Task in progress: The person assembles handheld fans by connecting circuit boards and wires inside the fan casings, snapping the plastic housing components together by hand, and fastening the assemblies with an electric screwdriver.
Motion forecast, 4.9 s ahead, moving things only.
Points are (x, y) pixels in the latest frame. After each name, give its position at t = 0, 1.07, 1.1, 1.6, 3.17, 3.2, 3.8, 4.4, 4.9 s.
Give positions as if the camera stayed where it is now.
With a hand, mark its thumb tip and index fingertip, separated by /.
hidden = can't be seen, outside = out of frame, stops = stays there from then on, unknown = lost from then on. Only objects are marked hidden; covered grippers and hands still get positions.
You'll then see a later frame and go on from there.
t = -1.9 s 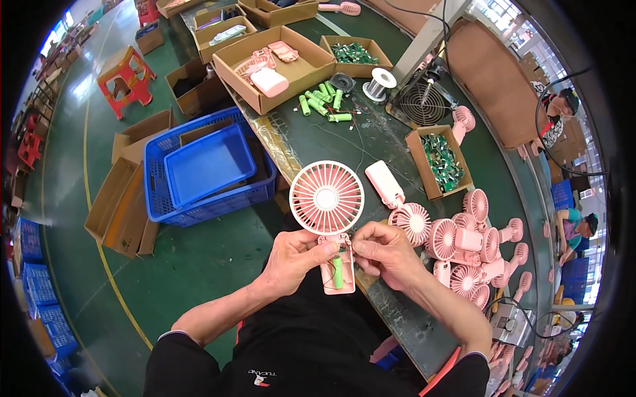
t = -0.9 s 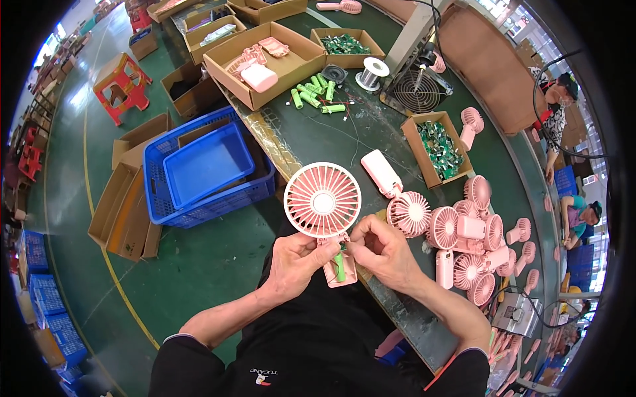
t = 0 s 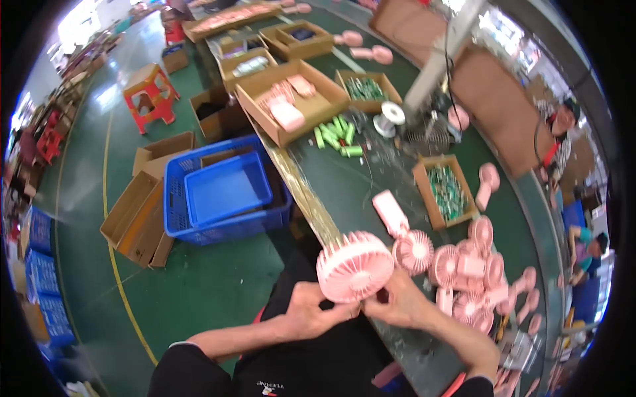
pink handheld fan with green battery: (355, 272) (243, 192) (246, 191) (290, 211) (402, 323) (402, 321) (414, 316) (405, 325) (403, 317)
pink fan handle cover: (302, 86) (297, 85) (300, 84) (354, 215) (433, 358) (429, 363) (386, 375) (424, 346) (428, 357)
left hand: (354, 304)/(353, 298) (253, 204)/(261, 201) (255, 203)/(263, 200) (299, 229)/(308, 223) (402, 340)/(403, 340) (403, 338)/(404, 338) (406, 335)/(406, 337) (399, 346)/(404, 337) (406, 332)/(408, 333)
right hand: (361, 299)/(358, 287) (306, 89)/(308, 87) (310, 88)/(312, 86) (373, 224)/(373, 203) (425, 360)/(430, 349) (415, 365)/(426, 352) (393, 367)/(399, 357) (405, 350)/(407, 344) (418, 364)/(434, 345)

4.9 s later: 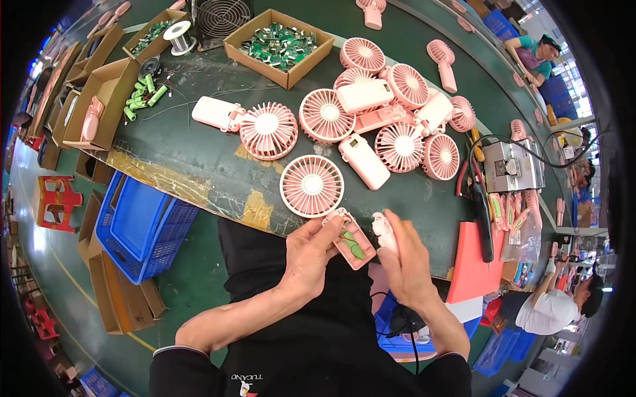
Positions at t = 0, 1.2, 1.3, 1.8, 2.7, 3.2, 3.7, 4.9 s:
pink handheld fan with green battery: (322, 204) (314, 194) (316, 194) (316, 190) (320, 184) (292, 193) (321, 186) (370, 166)
pink fan handle cover: (386, 236) (337, 224) (337, 223) (332, 215) (347, 225) (326, 230) (332, 239) (383, 215)
left hand: (336, 219)/(345, 218) (325, 208)/(334, 207) (325, 208)/(332, 205) (321, 202)/(328, 201) (327, 204)/(338, 197) (307, 224)/(319, 210) (323, 228)/(334, 213) (396, 229)/(393, 193)
right hand: (380, 250)/(388, 215) (334, 239)/(352, 208) (335, 238)/(356, 208) (332, 237)/(357, 211) (357, 261)/(354, 227) (315, 262)/(314, 252) (317, 280)/(314, 269) (373, 243)/(399, 209)

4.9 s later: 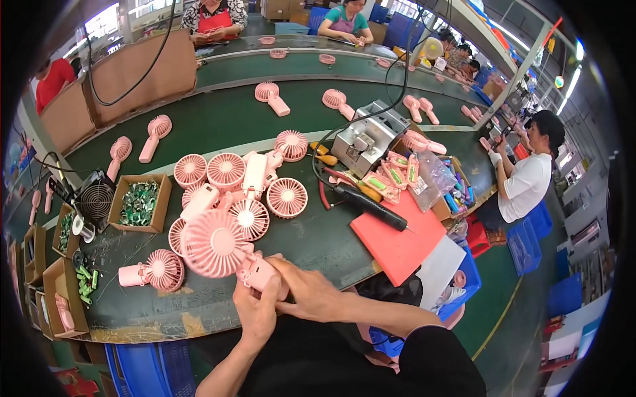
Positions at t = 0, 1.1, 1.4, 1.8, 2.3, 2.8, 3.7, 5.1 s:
pink handheld fan with green battery: (229, 253) (291, 231) (297, 194) (313, 166) (297, 160) (302, 162) (310, 166) (310, 163)
pink fan handle cover: (263, 277) (291, 262) (298, 225) (315, 194) (297, 186) (301, 187) (309, 194) (309, 188)
black electric screwdriver: (371, 206) (391, 113) (397, 98) (394, 98) (384, 99) (381, 111) (368, 117) (413, 103)
left hand: (277, 280)/(261, 257) (307, 272)/(299, 251) (316, 233)/(308, 217) (330, 201)/(324, 190) (312, 192)/(306, 183) (316, 192)/(310, 185) (321, 201)/(320, 191) (324, 198)/(318, 188)
right hand: (275, 298)/(273, 264) (406, 91)/(381, 89) (416, 85)/(396, 79) (384, 87)/(390, 75) (370, 87)/(373, 85) (404, 88)/(381, 79) (386, 111)/(364, 91) (402, 92)/(398, 83)

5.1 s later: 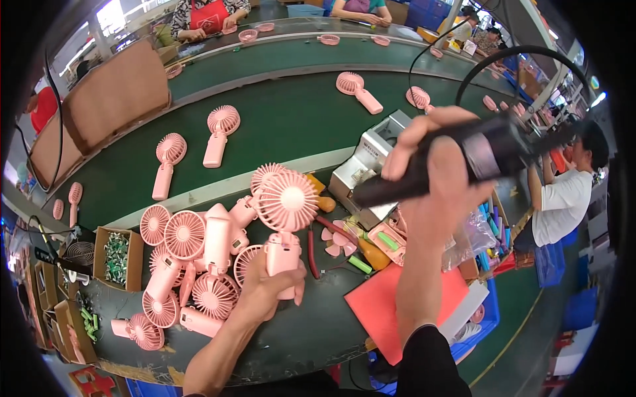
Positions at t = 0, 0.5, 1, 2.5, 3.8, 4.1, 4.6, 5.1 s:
pink handheld fan with green battery: (285, 222) (266, 218) (265, 221) (265, 225) (246, 225) (194, 175) (185, 139) (139, 183)
pink fan handle cover: (283, 259) (267, 255) (267, 255) (275, 250) (241, 265) (192, 210) (189, 153) (139, 204)
black electric screwdriver: (452, 161) (389, 131) (371, 182) (338, 207) (443, 235) (442, 219) (379, 205) (291, 236)
left hand: (301, 275)/(296, 257) (286, 265)/(281, 247) (287, 263)/(283, 248) (290, 254)/(292, 237) (251, 255)/(256, 248) (194, 180)/(213, 193) (185, 149)/(179, 144) (130, 319)/(126, 307)
right hand: (430, 136)/(423, 106) (363, 104)/(368, 105) (399, 166)/(363, 120) (401, 179)/(366, 139) (538, 246)/(478, 138) (507, 223)/(459, 129) (448, 180)/(391, 120) (291, 241)/(296, 221)

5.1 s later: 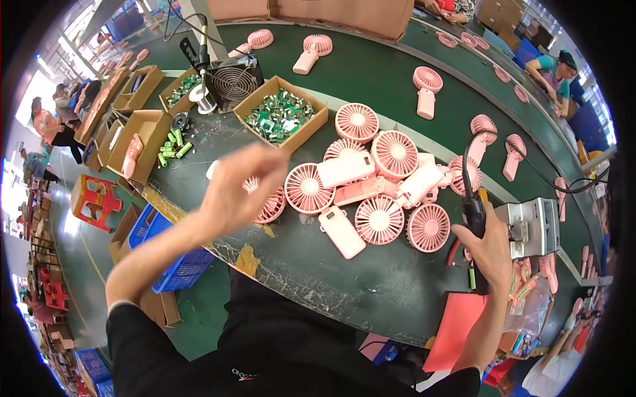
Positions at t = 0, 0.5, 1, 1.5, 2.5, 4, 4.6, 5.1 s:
black electric screwdriver: (476, 226) (472, 235) (468, 269) stops
pink handheld fan: (260, 197) (260, 197) (260, 197) (260, 197) (249, 226) (326, 258) (312, 246) (299, 234)
pink handle casing half: (358, 192) (358, 192) (354, 189) (460, 213) (451, 220) stops
pink handheld fan: (321, 205) (321, 205) (321, 205) (321, 205) (323, 203) (307, 182) stops
left hand: (285, 176)/(289, 162) (303, 264)/(306, 255) (295, 258)/(299, 253) (248, 227)/(246, 213) (241, 252)/(254, 249) (299, 268)/(313, 280) (293, 290)/(307, 262) (291, 275)/(308, 254)
right hand: (466, 228)/(479, 218) (468, 240)/(479, 227) (353, 207)/(349, 197) (466, 216)/(468, 210) (346, 251)/(353, 231) (353, 257)/(363, 222) (365, 259)/(370, 236) (366, 269)/(368, 257)

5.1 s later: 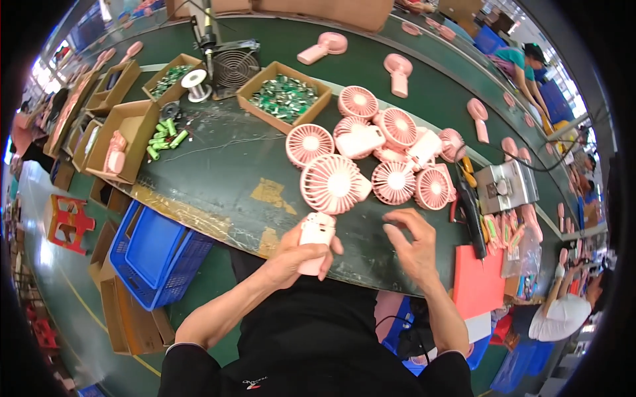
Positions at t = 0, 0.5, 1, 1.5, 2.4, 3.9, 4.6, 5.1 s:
black electric screwdriver: (471, 220) (471, 220) (474, 210) (494, 216) (472, 252) (464, 267) (451, 254) (503, 215)
pink handheld fan: (327, 202) (354, 215) (387, 225) (372, 216) (370, 221) (382, 226) (386, 224) (398, 229)
left hand: (325, 245)/(333, 224) (338, 253)/(352, 239) (375, 266)/(380, 246) (374, 256)/(375, 234) (375, 263)/(376, 242) (382, 268)/(384, 249) (384, 268)/(388, 247) (386, 264)/(389, 244)
right hand: (387, 229)/(387, 218) (380, 206)/(383, 178) (470, 228)/(482, 215) (486, 217)/(495, 201) (502, 315)/(497, 203) (478, 319)/(485, 237) (419, 297)/(425, 222) (486, 194)/(491, 190)

